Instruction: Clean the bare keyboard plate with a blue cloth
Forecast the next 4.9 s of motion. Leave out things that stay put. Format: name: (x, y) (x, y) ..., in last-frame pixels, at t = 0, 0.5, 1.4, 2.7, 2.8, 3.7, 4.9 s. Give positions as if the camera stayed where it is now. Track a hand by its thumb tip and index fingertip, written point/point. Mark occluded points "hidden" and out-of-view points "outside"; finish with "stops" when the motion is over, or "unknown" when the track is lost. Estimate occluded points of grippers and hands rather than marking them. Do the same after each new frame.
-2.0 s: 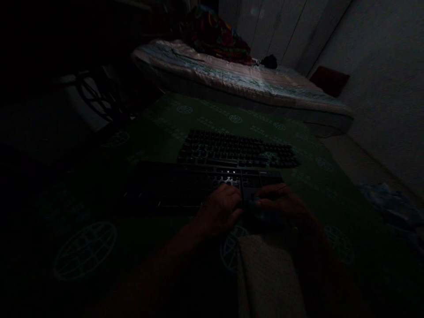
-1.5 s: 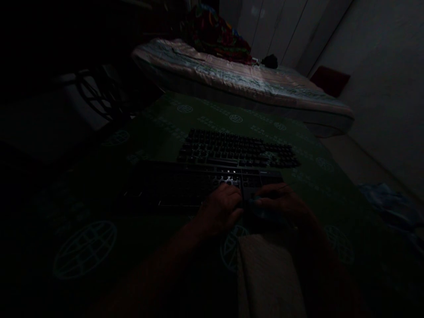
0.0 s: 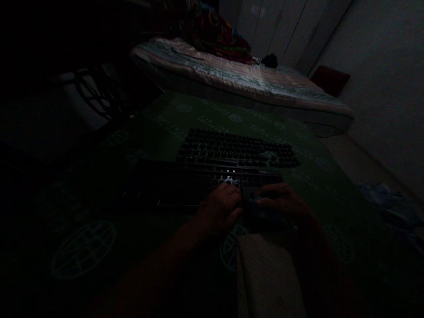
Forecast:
right hand: (254, 202)/(256, 201) (262, 191)/(262, 191) (257, 196)/(258, 199) (261, 196)/(261, 195) (262, 194)/(261, 193) (258, 191)/(259, 191) (261, 193)/(261, 193)

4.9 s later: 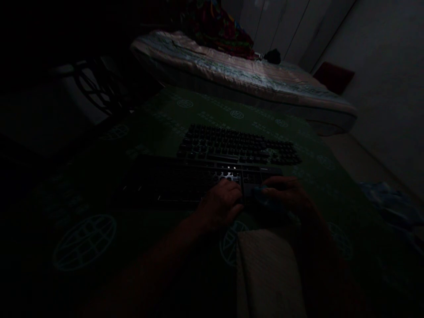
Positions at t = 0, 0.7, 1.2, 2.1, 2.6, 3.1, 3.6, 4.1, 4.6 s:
blue cloth: (266, 198) (263, 197) (270, 198) (277, 185) (258, 208) (260, 213) (261, 213) (255, 211) (252, 212)
right hand: (261, 190)/(262, 190) (260, 188)/(259, 188) (265, 189)/(265, 187) (277, 174)/(278, 174) (258, 200)/(258, 198) (262, 201)/(261, 203) (262, 201)/(261, 204) (257, 199)/(256, 200) (253, 200)/(252, 201)

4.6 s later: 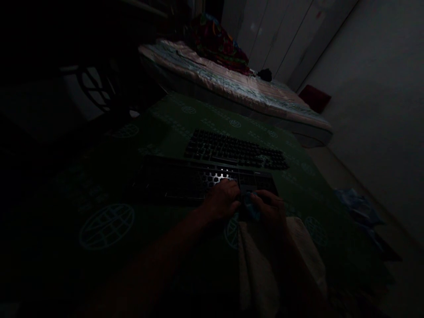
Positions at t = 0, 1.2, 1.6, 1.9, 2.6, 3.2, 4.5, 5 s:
blue cloth: (250, 205) (261, 207) (258, 207) (259, 208) (260, 209) (257, 207) (258, 205) (261, 206)
right hand: (252, 195)/(250, 197) (263, 196)/(263, 196) (258, 197)/(257, 199) (259, 196)/(257, 199) (260, 199)/(260, 199) (260, 197)/(258, 199) (259, 197)/(258, 199) (263, 196)/(262, 197)

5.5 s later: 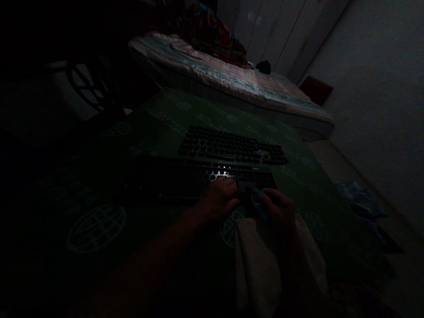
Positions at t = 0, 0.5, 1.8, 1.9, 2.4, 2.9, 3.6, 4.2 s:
left hand: (236, 201)/(236, 198) (236, 201)/(236, 198) (236, 200)/(236, 198) (236, 201)/(236, 199) (236, 201)/(236, 198) (236, 201)/(236, 198) (235, 200)/(236, 197) (210, 187)/(211, 183)

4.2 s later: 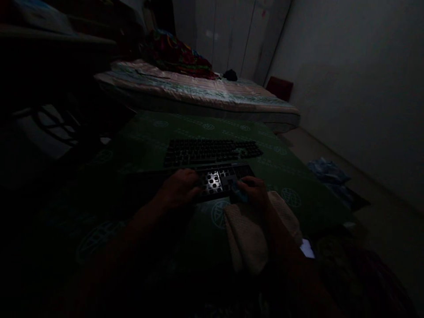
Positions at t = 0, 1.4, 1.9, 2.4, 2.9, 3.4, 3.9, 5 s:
blue cloth: (238, 190) (237, 189) (235, 190) (236, 194) (238, 195) (233, 188) (222, 183) (220, 185)
bare black keyboard plate: (192, 185) (193, 188) (194, 189) (195, 190) stops
left hand: (197, 188)/(198, 185) (131, 184)/(127, 181) (134, 187)/(127, 182) (133, 189)/(129, 184) stops
right hand: (238, 182)/(237, 184) (237, 180)/(236, 184) (236, 182)/(235, 184) (234, 185)/(234, 188) (235, 187)/(236, 189) (229, 183)/(230, 183) (217, 176)/(218, 178) (217, 181)/(216, 182)

